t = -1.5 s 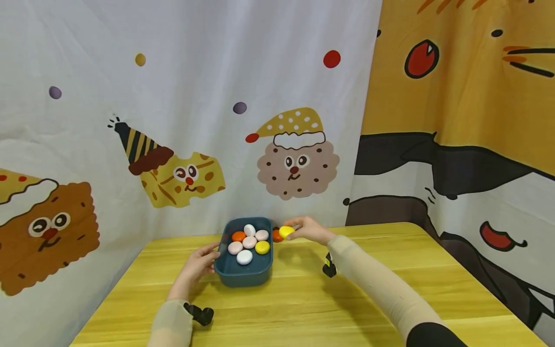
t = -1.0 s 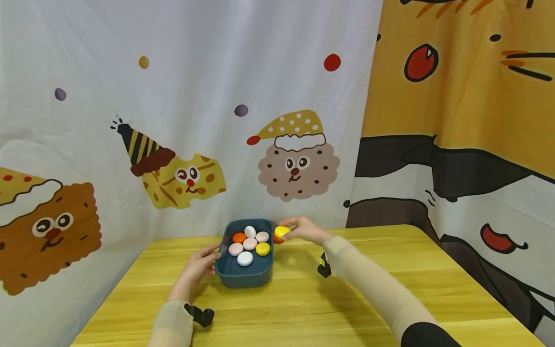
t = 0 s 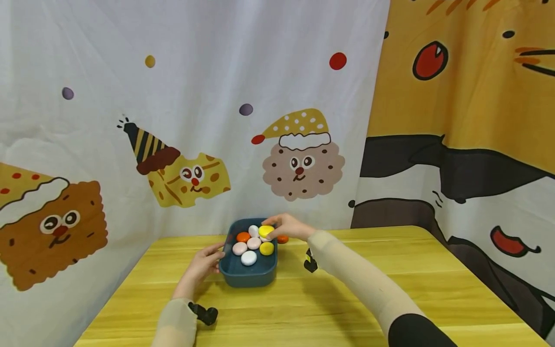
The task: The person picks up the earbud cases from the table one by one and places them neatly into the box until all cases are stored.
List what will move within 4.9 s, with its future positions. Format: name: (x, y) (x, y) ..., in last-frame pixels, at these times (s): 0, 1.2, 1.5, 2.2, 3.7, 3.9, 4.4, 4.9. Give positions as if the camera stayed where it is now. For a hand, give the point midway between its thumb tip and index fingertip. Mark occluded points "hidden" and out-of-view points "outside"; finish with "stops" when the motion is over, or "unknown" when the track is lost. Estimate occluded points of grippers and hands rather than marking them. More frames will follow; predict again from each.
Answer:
yellow earbud case: (266, 230) (245, 236) (242, 240) (239, 247) (237, 272) stops
right hand: (264, 233) (243, 237) (240, 241) (237, 247) (283, 216) (289, 216) (290, 228) (286, 234)

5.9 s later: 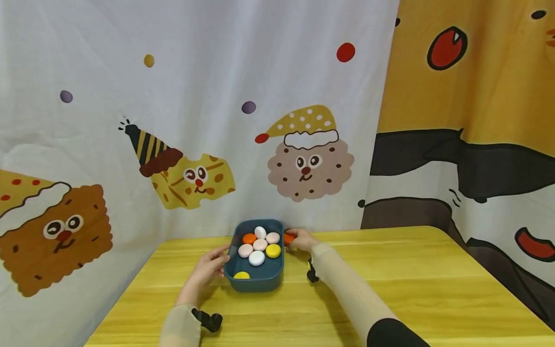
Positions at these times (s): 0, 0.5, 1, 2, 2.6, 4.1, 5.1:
orange earbud case: (289, 238) (288, 242) (293, 241) (300, 234) (304, 232) (301, 227) (292, 227)
right hand: (287, 242) (288, 245) (292, 244) (300, 237) (305, 233) (302, 229) (291, 229)

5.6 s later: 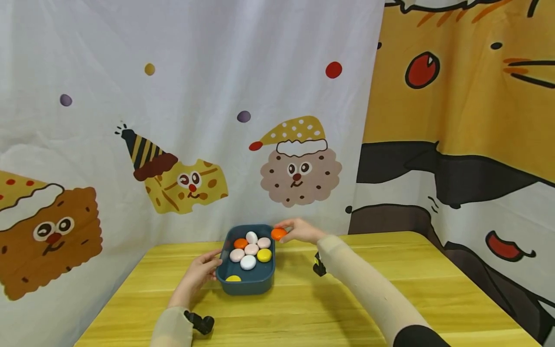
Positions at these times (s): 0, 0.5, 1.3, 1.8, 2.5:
orange earbud case: (278, 233) (274, 237) (266, 248) (263, 254) (261, 269)
right hand: (277, 236) (272, 241) (264, 250) (261, 256) (259, 262)

